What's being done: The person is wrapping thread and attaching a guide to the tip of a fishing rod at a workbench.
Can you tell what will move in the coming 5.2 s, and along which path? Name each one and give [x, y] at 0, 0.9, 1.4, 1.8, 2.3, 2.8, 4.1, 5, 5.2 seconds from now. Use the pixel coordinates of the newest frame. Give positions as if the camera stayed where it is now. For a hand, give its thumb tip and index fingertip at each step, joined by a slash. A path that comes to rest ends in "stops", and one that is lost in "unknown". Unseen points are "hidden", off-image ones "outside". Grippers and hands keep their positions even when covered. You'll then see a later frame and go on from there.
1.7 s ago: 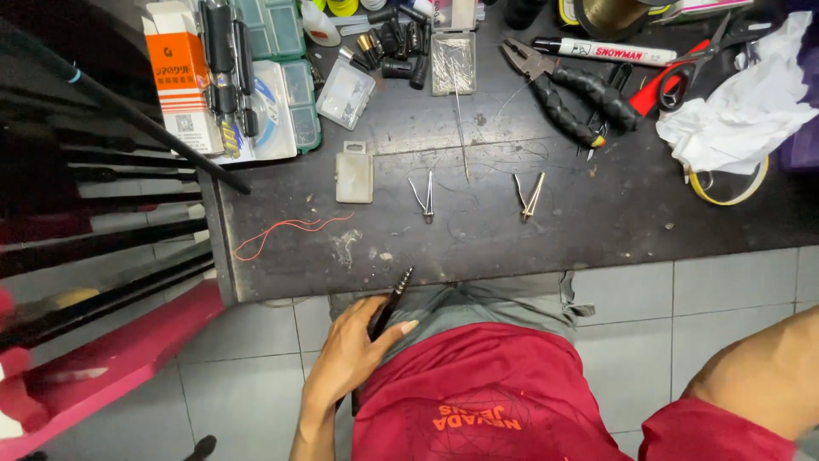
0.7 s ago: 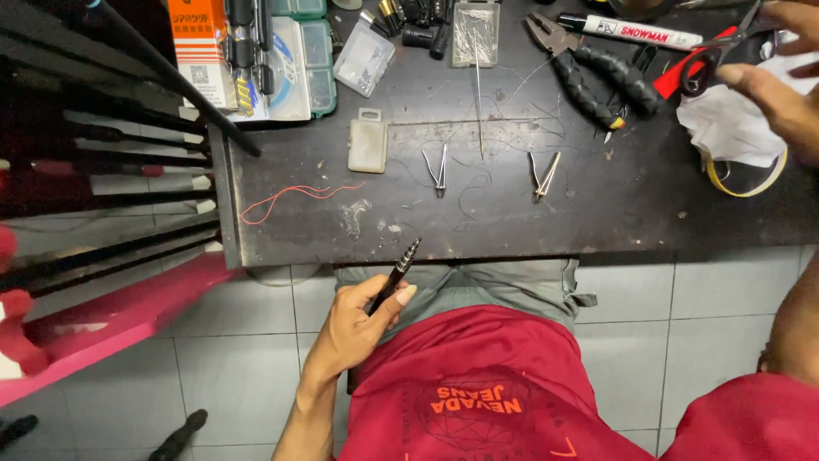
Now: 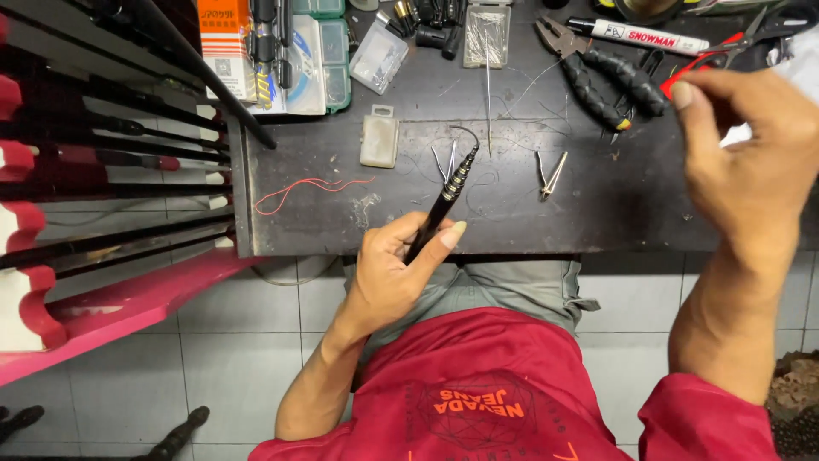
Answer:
black telescopic fishing rod: [438, 211] [463, 171] [450, 162] [437, 159] [438, 157] [480, 161] [488, 173] [506, 172] [509, 170]
gold nail clipper: [550, 178] [549, 178] [600, 221] [621, 194] [629, 224] [624, 221] [581, 217] [605, 202] [603, 217]
left hand: [454, 234]/[457, 237] [470, 203]/[442, 163] [458, 190]/[430, 151] [448, 186]/[419, 147] [447, 184]/[421, 144] [487, 185]/[464, 140] [500, 189]/[485, 147] [493, 194]/[499, 189] [494, 193]/[505, 187]
right hand: [685, 83]/[679, 87] [539, 194]/[570, 162] [611, 240]/[624, 188] [635, 213]/[630, 161] [643, 241]/[626, 152] [635, 244]/[639, 233] [576, 243]/[563, 212] [627, 220]/[629, 197] [600, 243]/[679, 187]

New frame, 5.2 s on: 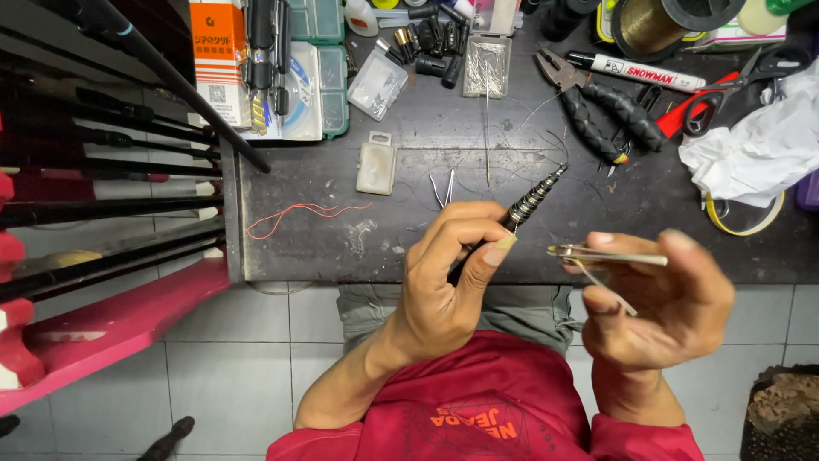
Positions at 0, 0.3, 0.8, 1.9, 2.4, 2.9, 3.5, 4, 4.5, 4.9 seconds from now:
black telescopic fishing rod: [509, 222] [511, 223] [513, 226] [514, 225] [514, 224] [487, 209] [466, 194] [494, 240] stops
gold nail clipper: [601, 262] [562, 265] [556, 265] [555, 263] [555, 262] [661, 213] [654, 207] [659, 236] stops
left hand: [494, 246]/[505, 236] [498, 250]/[509, 237] [503, 251]/[513, 240] [504, 251]/[514, 241] [502, 248]/[515, 240] [512, 229]/[516, 221] [506, 226]/[456, 269] [509, 253]/[478, 243] [507, 259]/[489, 245] [503, 257]/[488, 239]
right hand: [599, 291]/[679, 241] [549, 305]/[617, 289] [542, 300]/[607, 295] [547, 293]/[607, 298] [546, 291]/[607, 291] [662, 214]/[706, 180] [632, 199]/[649, 201] [544, 210]/[518, 173] [536, 217]/[517, 200] [547, 209]/[518, 194]

